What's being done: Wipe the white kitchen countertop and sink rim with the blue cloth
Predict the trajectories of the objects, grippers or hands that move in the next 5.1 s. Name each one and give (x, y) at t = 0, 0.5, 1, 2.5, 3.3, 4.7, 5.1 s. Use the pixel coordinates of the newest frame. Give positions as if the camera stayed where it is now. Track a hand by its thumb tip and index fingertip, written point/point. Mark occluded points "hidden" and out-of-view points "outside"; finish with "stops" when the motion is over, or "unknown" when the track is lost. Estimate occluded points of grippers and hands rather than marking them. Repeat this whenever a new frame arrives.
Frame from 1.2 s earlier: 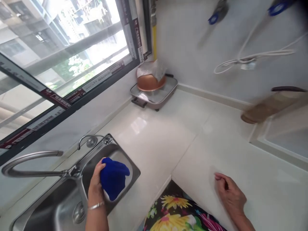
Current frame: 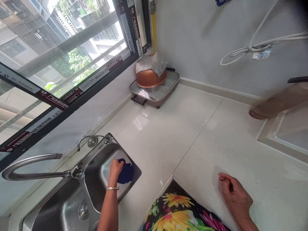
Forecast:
blue cloth: (126, 172) (126, 164) (126, 166) (212, 168) (285, 174) (231, 171) (256, 142)
left hand: (123, 162)/(124, 163) (121, 157)/(124, 156) (121, 160)/(124, 158) (207, 156)/(208, 148) (247, 146)/(242, 150) (225, 131)/(211, 135) (229, 101)/(216, 109)
right hand: (226, 181)/(222, 176) (227, 182)/(223, 176) (227, 182)/(223, 176) (247, 174)/(230, 162) outside (307, 189)/outside outside

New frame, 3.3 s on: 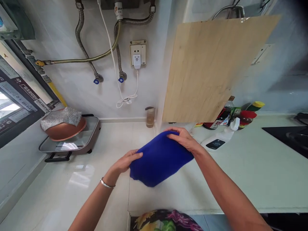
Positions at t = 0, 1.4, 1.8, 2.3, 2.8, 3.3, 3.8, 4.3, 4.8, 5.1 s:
blue cloth: (160, 158) (151, 174) (146, 149) (144, 153) (147, 139) (148, 175) (149, 162) (148, 162) (141, 162) (144, 166)
left hand: (142, 155)/(144, 158) (133, 151)/(131, 157) (125, 133)/(124, 140) (127, 146)/(129, 140) (126, 143)/(127, 136) (127, 196)/(132, 193) (134, 154)/(133, 149) (159, 168)/(150, 154) (141, 155)/(140, 147) (145, 163)/(144, 152)
right hand: (166, 137)/(164, 132) (170, 159)/(171, 151) (167, 139)/(168, 133) (165, 137)/(165, 133) (169, 141)/(168, 138) (175, 195)/(171, 194) (174, 157)/(173, 152) (183, 180)/(180, 170) stops

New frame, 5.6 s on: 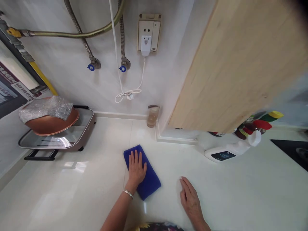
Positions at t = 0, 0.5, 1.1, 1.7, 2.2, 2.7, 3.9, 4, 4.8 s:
blue cloth: (142, 172) (139, 161) (145, 177) (135, 195) (142, 156) (123, 135) (127, 185) (134, 185) (170, 156)
left hand: (144, 163)/(140, 152) (144, 157)/(146, 145) (153, 176)/(156, 162) (146, 191)/(143, 174) (151, 153)/(150, 143) (131, 130)/(128, 124) (138, 182)/(136, 166) (145, 184)/(145, 168) (181, 160)/(182, 148)
right hand: (183, 192)/(181, 180) (183, 191)/(181, 180) (183, 190)/(181, 179) (181, 199)/(180, 187) (181, 197)/(180, 184) (184, 195)/(180, 181) stops

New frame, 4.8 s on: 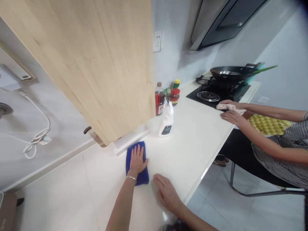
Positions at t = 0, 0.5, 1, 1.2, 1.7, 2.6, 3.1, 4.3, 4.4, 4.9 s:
blue cloth: (137, 164) (149, 165) (135, 227) outside outside outside outside (163, 205) (166, 201) (171, 180)
left hand: (147, 159)/(143, 148) (159, 163)/(159, 152) (149, 218)/(147, 198) outside/(117, 220) outside outside outside (182, 218)/(181, 193) (185, 214)/(185, 192) (186, 182)/(185, 168)
right hand: (162, 193)/(152, 181) (163, 188)/(157, 189) (166, 190)/(163, 192) (167, 192)/(164, 193) (168, 193)/(166, 192) unknown

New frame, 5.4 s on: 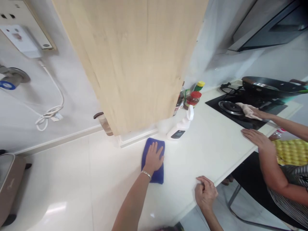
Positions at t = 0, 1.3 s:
blue cloth: (154, 160) (111, 184)
left hand: (162, 157)/(162, 147) (115, 172)/(113, 161)

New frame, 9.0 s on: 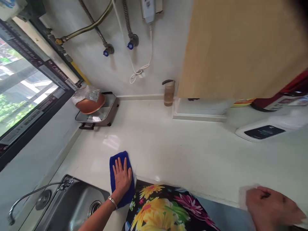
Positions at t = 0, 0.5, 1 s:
blue cloth: (122, 179) (143, 164) (177, 169)
left hand: (128, 169)/(125, 158) (152, 164)/(157, 153) (186, 182)/(201, 180)
right hand: (257, 190)/(260, 180) (259, 187)/(258, 187) (265, 187)/(259, 185)

